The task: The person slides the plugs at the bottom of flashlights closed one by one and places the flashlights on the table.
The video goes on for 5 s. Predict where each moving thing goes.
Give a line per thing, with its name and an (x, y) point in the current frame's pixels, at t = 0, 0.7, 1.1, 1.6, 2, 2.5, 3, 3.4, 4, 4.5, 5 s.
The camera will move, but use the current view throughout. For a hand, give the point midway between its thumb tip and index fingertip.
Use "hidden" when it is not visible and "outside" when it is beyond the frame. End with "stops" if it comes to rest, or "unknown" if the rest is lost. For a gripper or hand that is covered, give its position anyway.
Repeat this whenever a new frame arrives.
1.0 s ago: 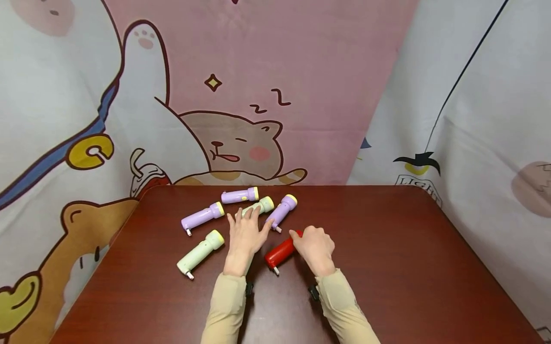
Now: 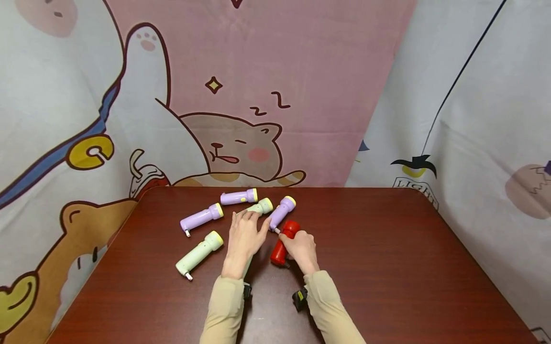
red flashlight: (285, 244) (295, 221) (300, 216) stops
left hand: (267, 218) (279, 222) (295, 230) (299, 233) stops
right hand: (287, 241) (297, 221) (302, 215) stops

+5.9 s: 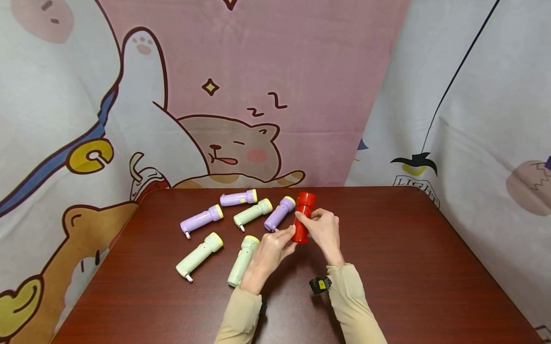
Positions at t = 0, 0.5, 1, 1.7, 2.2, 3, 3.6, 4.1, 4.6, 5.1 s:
red flashlight: (303, 218) (304, 218) (305, 218) (320, 216) (350, 215) (392, 220) (401, 219) stops
left hand: (299, 237) (300, 238) (304, 239) (296, 232) (274, 229) (242, 224) (228, 225) stops
right hand: (305, 217) (306, 218) (308, 216) (323, 216) (354, 214) (396, 221) (405, 221) (407, 223) (395, 203) (330, 206)

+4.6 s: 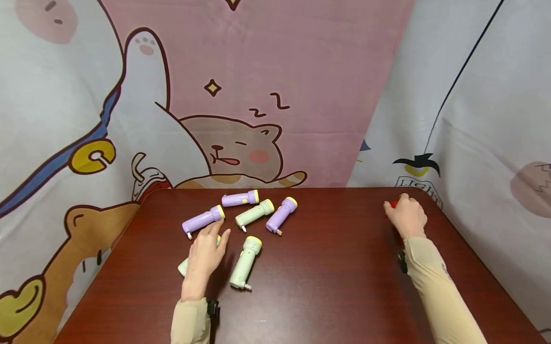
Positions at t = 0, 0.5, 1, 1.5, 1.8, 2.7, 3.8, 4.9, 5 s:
pale green flashlight: (245, 262) (245, 262) (245, 262) (245, 262) (244, 261) (253, 247) (281, 219) (286, 218) (286, 218)
left hand: (227, 226) (229, 226) (229, 226) (229, 226) (228, 226) (235, 226) (276, 234) (283, 235) (283, 235)
right hand: (398, 204) (332, 207) (271, 247) (249, 263) (246, 262) (255, 245) (282, 219) (288, 217) (288, 217)

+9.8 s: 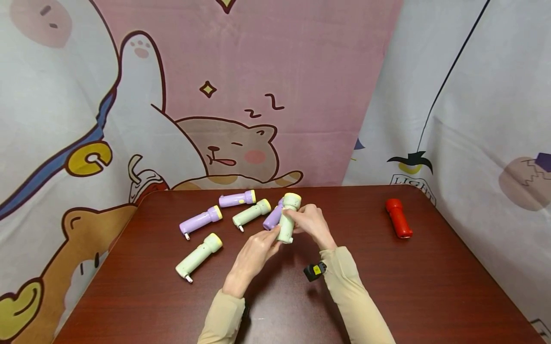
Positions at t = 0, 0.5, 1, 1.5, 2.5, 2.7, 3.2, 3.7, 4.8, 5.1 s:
pale green flashlight: (288, 218) (293, 222) (322, 216) (354, 211) (374, 216) stops
left hand: (283, 236) (289, 239) (278, 236) (270, 234) (244, 228) (238, 228) (232, 230) stops
right hand: (290, 218) (296, 222) (326, 215) (359, 210) (379, 215) (381, 215) (379, 215) (355, 200) (281, 213) (278, 213)

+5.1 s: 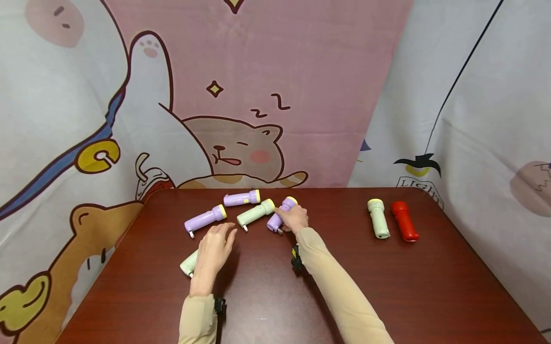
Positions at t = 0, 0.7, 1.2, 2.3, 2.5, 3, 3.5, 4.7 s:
left hand: (238, 229) (244, 229) (252, 228) (278, 228) stops

